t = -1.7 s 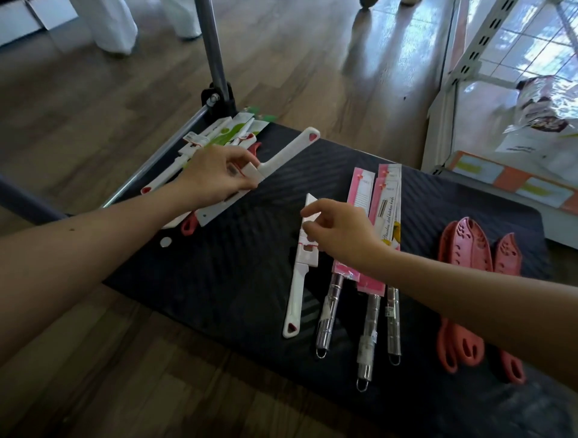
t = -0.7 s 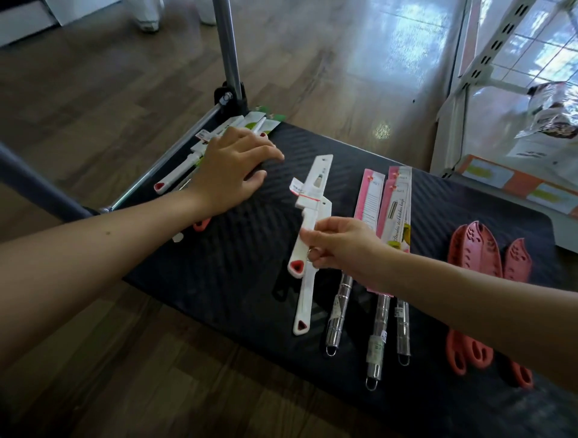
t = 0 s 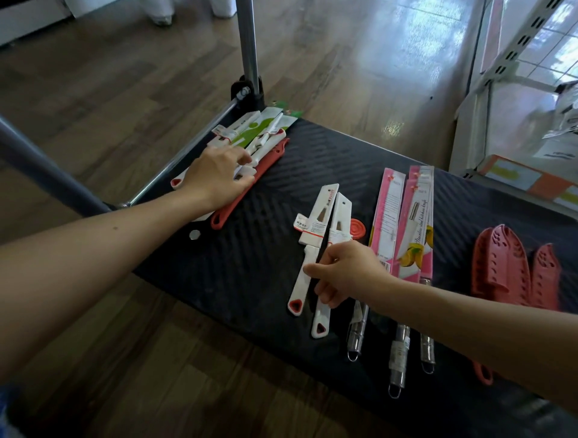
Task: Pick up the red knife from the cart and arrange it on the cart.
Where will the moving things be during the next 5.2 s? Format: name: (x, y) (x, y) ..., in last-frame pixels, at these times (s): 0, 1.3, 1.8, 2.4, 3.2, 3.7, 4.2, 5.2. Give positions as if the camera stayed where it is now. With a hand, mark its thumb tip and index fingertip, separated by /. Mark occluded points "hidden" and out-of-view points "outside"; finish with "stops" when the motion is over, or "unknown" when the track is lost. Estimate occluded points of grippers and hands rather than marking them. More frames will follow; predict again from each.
white sheathed knife: (246, 170) (255, 170) (251, 197) (318, 153) (344, 193) (330, 250) (312, 252) (318, 263)
red sheathed knife: (253, 181) (253, 181) (253, 181) (253, 181) (253, 181) (253, 181) (253, 181) (295, 186)
left hand: (254, 171)/(250, 157) (264, 163)/(250, 153) (274, 170)/(251, 173) (335, 117)/(314, 124) (312, 214)/(312, 176) (288, 204)/(288, 179) (269, 182)/(257, 161) (293, 195)/(285, 194)
right hand: (300, 267)/(314, 275) (316, 220)/(315, 243) (318, 224)/(317, 247) (330, 206)/(297, 248) (350, 199)/(345, 206) (323, 213)/(319, 224) (322, 221)/(328, 242) (336, 236)/(354, 259)

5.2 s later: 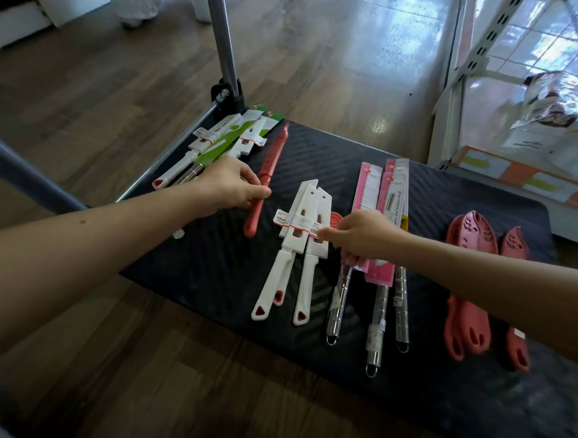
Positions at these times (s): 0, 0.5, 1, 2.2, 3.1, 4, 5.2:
white sheathed knife: (240, 147) (240, 147) (240, 147) (240, 147) (240, 147) (237, 151) (329, 175)
red sheathed knife: (266, 180) (372, 210) (462, 251) (428, 210) stops
left hand: (272, 191)/(264, 190) (368, 217)/(356, 218) (445, 255)/(419, 252) (429, 255)/(421, 253) (289, 190)/(286, 175) (241, 174)/(219, 156) (324, 212)/(303, 208)
right hand: (314, 228)/(333, 250) (369, 179)/(363, 202) (421, 211)/(412, 223) (439, 218)/(446, 232) (337, 182)/(338, 185) (266, 189)/(268, 190) (325, 163)/(319, 174)

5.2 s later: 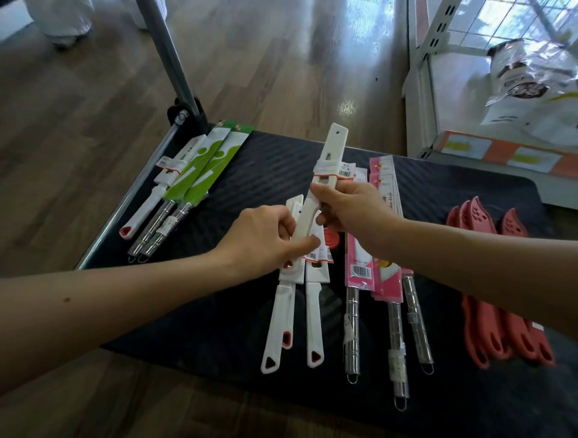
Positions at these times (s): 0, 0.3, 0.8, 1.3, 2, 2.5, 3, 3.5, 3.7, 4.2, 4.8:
white sheathed knife: (316, 194) (314, 216) (306, 261) (302, 266) stops
green-carded steel knife: (201, 186) (201, 186) (201, 186) (201, 186) (201, 186) (201, 186) (201, 186) (199, 189) (197, 191) (224, 208) (225, 247)
left hand: (319, 239)/(295, 238) (306, 234)/(282, 225) (287, 247)/(266, 242) (270, 237)/(255, 234) (195, 193)/(173, 172) (192, 218)/(172, 191) (192, 220)/(177, 199) (200, 217)/(180, 204) (197, 208)/(182, 200) (231, 230)/(217, 226) (236, 269)/(221, 264)
right hand: (310, 183)/(306, 196) (306, 203)/(304, 213) (296, 251)/(308, 272) (276, 238)/(295, 263) (251, 236)/(267, 256) (256, 237)/(268, 256) (262, 237)/(272, 258) (261, 239)/(271, 260) (261, 240)/(270, 258) (255, 219)/(263, 243) (248, 222)/(248, 235)

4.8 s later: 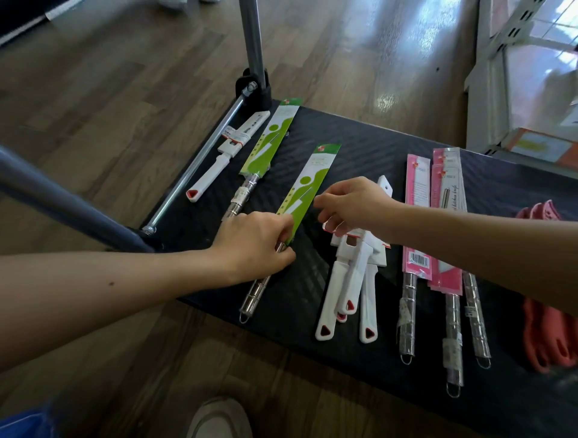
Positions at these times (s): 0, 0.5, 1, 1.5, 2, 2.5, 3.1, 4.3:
white sheathed knife: (227, 155) (227, 155) (227, 155) (227, 155) (227, 155) (227, 155) (224, 156) (265, 156)
green-carded steel knife: (258, 162) (258, 162) (258, 162) (252, 164) (259, 172) (272, 210) stops
left hand: (297, 241)/(283, 234) (305, 245)/(284, 240) (263, 181)/(240, 168) (253, 200)/(232, 200) (264, 208)/(244, 212) (271, 255)/(250, 252) (241, 185)/(231, 180) (270, 188)/(273, 180)
right hand: (313, 197)/(312, 209) (309, 207)/(310, 220) (301, 207)/(300, 218) (282, 184)/(279, 193) (294, 181)/(293, 191) (304, 192)/(305, 202) (293, 198)/(295, 206) (303, 190)/(302, 203)

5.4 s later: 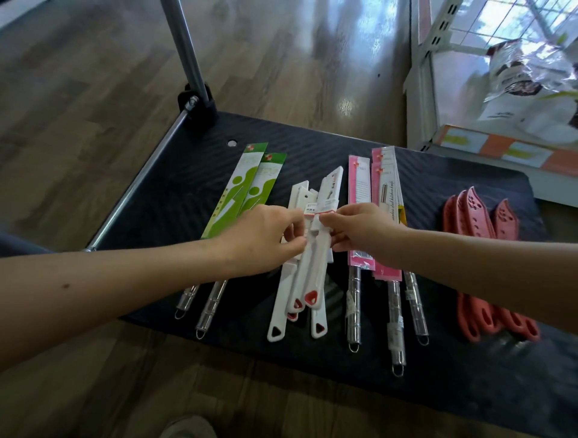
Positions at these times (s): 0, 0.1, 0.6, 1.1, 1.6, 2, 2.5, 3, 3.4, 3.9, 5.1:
white sheathed knife: (322, 233) (323, 237) (324, 243) (332, 246) (332, 246) (332, 246) (342, 250) (330, 247) (337, 246) stops
white sheathed knife: (322, 280) (322, 280) (322, 280) (322, 280) (322, 280) (322, 280) (322, 280) (314, 263) (317, 277) stops
pink-carded steel knife: (360, 255) (360, 255) (360, 255) (360, 255) (360, 255) (360, 255) (360, 255) (360, 249) (363, 251) (378, 252) (437, 239)
pink-carded steel knife: (387, 268) (387, 268) (387, 268) (387, 268) (387, 268) (387, 268) (387, 268) (389, 257) (392, 260) (401, 262) (506, 255)
left hand: (309, 236)/(301, 238) (305, 236)/(300, 239) (275, 213)/(273, 209) (244, 207)/(237, 190) (328, 223)/(325, 205) (286, 218)/(291, 185) (285, 233)/(286, 207) (284, 233)/(286, 206) (284, 233)/(284, 211) (281, 232)/(285, 208) (283, 232)/(289, 202)
right hand: (317, 215)/(317, 227) (316, 220)/(319, 234) (318, 230)/(330, 239) (323, 215)/(338, 201) (374, 222)/(369, 215) (356, 228)/(347, 216) (341, 243)/(335, 219) (326, 246)/(319, 213) (335, 252)/(333, 214) (352, 254)/(350, 215) (344, 258)/(339, 218)

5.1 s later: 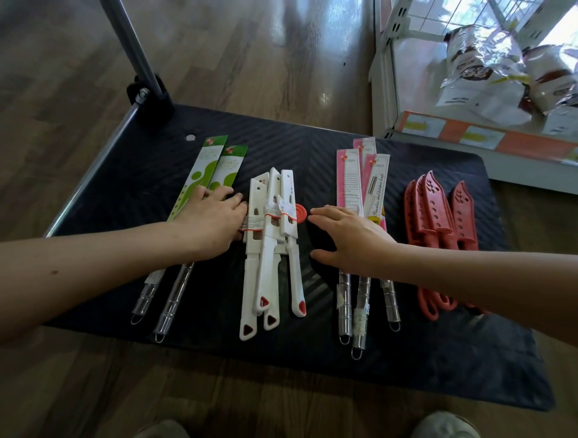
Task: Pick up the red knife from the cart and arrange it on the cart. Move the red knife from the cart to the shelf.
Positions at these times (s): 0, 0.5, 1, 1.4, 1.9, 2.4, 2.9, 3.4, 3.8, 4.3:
red sheathed knife: (445, 234) (445, 234) (445, 234) (445, 234) (445, 234) (511, 245) (503, 238) (497, 198) (554, 66) hidden
red sheathed knife: (429, 236) (429, 236) (429, 236) (429, 236) (429, 236) (522, 250) (514, 243) (510, 200) (557, 55) hidden
left hand: (245, 227)/(251, 196) (246, 199)/(264, 176) (360, 216)/(371, 192) (377, 231)/(389, 213) (406, 250)/(404, 241) (451, 259)/(427, 250) (440, 256)/(435, 261) (421, 227)/(421, 232) (428, 144)/(434, 149) outside
right hand: (306, 249)/(301, 209) (313, 235)/(301, 204) (384, 219)/(380, 183) (443, 236)/(440, 204) (471, 241)/(469, 231) (452, 252)/(454, 256) (445, 251)/(440, 255) (433, 222)/(431, 227) (459, 131)/(462, 141) outside

